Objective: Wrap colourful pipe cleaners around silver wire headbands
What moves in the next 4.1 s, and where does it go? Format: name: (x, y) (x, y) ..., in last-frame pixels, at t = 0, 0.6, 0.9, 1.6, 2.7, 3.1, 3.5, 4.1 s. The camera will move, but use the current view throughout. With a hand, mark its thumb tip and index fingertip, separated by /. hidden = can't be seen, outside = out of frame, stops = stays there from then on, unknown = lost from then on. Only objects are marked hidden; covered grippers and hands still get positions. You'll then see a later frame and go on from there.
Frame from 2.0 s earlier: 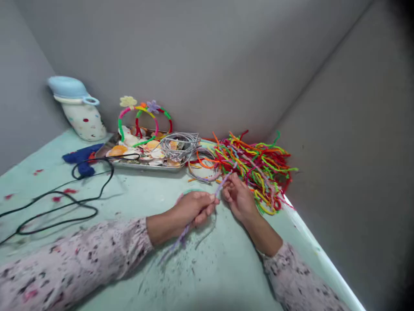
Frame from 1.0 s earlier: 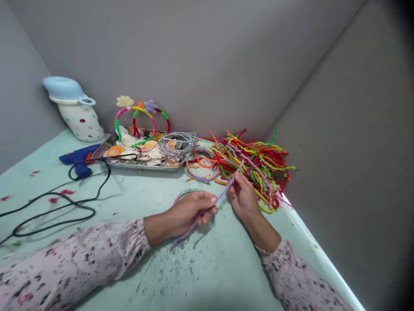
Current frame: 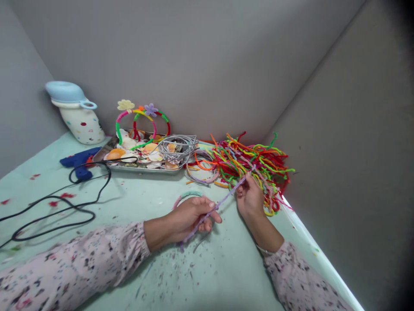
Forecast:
lavender pipe cleaner: (219, 204) (224, 199) (227, 201) (230, 197) (238, 195) (244, 187) (249, 181) (258, 191)
left hand: (220, 204)/(215, 211) (223, 209)/(215, 207) (222, 210)/(216, 214) (220, 219)/(216, 210) (217, 219)/(215, 208) (213, 204)/(211, 207) (212, 200)/(211, 210) (230, 222)/(227, 236)
right hand: (246, 173)/(246, 180) (251, 171)/(249, 180) (253, 170)/(253, 178) (259, 168)/(257, 176) (273, 166)/(270, 172) (277, 165)/(276, 171) (282, 160)/(282, 166) (282, 160)/(281, 166)

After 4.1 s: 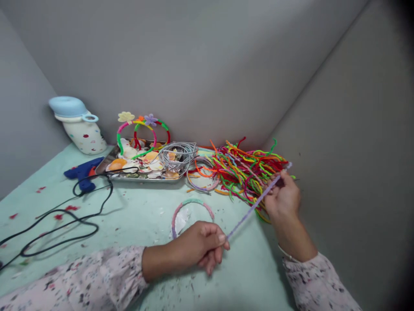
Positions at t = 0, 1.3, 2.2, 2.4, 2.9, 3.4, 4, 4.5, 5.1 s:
lavender pipe cleaner: (257, 203) (247, 181) (250, 181) (244, 182) (268, 208) (267, 201) (274, 205) (256, 196) (255, 205)
wire headband partly wrapped in pastel pipe cleaners: (197, 201) (197, 201) (197, 201) (197, 201) (197, 201) (198, 203) (204, 195) (214, 179) (216, 172)
left hand: (229, 237)/(226, 250) (202, 190)/(197, 199) (203, 188)/(199, 200) (202, 186)/(200, 198) (207, 195)/(206, 208) (221, 250)/(209, 236) (210, 219)/(208, 220) (212, 223)/(215, 223) (216, 213)/(212, 218)
right hand: (281, 170)/(280, 176) (283, 168)/(283, 175) (289, 164)/(285, 170) (249, 176)/(241, 174) (216, 198)/(216, 200) (218, 196)/(218, 197) (221, 192)/(220, 197) (225, 193)/(222, 201) (223, 194)/(217, 200)

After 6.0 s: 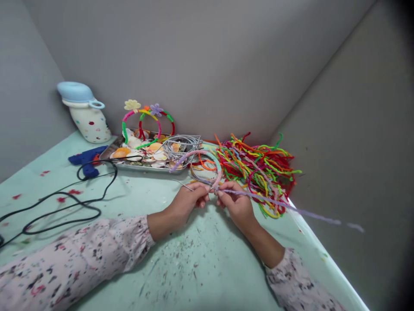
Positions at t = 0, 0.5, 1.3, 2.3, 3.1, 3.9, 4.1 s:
lavender pipe cleaner: (279, 204) (273, 232) (269, 235) (269, 236) (260, 238) (269, 212) (282, 204)
wire headband partly wrapped in pastel pipe cleaners: (213, 156) (212, 166) (214, 165) (220, 157) (226, 161) (232, 166) (233, 167)
right hand: (219, 191)/(221, 190) (217, 193)/(218, 191) (216, 195)/(214, 193) (214, 197)/(212, 196) (215, 197)/(211, 194) (214, 192)/(210, 189) (214, 191)/(211, 190)

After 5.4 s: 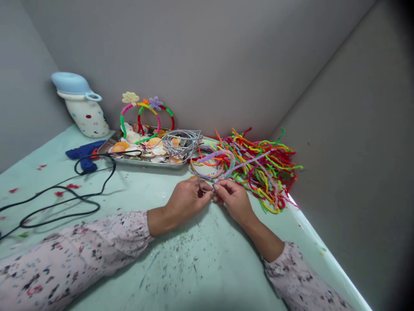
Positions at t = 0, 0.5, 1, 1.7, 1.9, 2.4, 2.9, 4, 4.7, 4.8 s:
lavender pipe cleaner: (243, 164) (243, 165) (262, 164) (277, 179) (281, 183) (273, 171) (281, 175) (291, 189) (290, 185) (289, 192)
wire headband partly wrapped in pastel pipe cleaners: (232, 155) (230, 159) (234, 156) (229, 158) (229, 159) (231, 159) (231, 160) (234, 163) (243, 175) (243, 177)
left hand: (210, 191)/(214, 191) (210, 197)/(211, 201) (212, 188)/(211, 195) (211, 191)/(209, 197) stops

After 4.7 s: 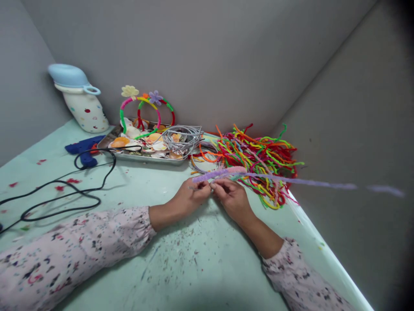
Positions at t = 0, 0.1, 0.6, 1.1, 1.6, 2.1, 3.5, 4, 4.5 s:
lavender pipe cleaner: (291, 181) (290, 187) (280, 176) (279, 173) (268, 164) (280, 171) (296, 187) (294, 188) (277, 179)
wire headband partly wrapped in pastel pipe cleaners: (243, 171) (244, 173) (244, 168) (241, 166) (240, 162) (243, 164) (241, 169) stops

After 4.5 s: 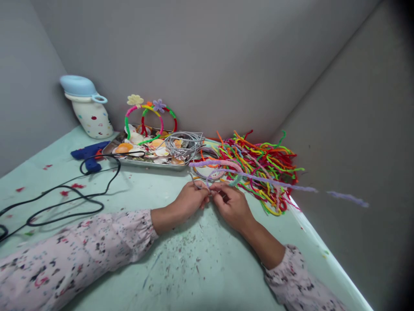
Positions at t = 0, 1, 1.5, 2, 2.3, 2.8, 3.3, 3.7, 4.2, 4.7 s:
lavender pipe cleaner: (278, 184) (273, 192) (271, 194) (265, 182) (269, 196) (272, 197) (267, 191) (268, 192) (261, 179) (255, 166)
wire headband partly wrapped in pastel pipe cleaners: (241, 172) (243, 177) (244, 177) (244, 175) (246, 179) (245, 180) (245, 178) (245, 179) (247, 172) (246, 168)

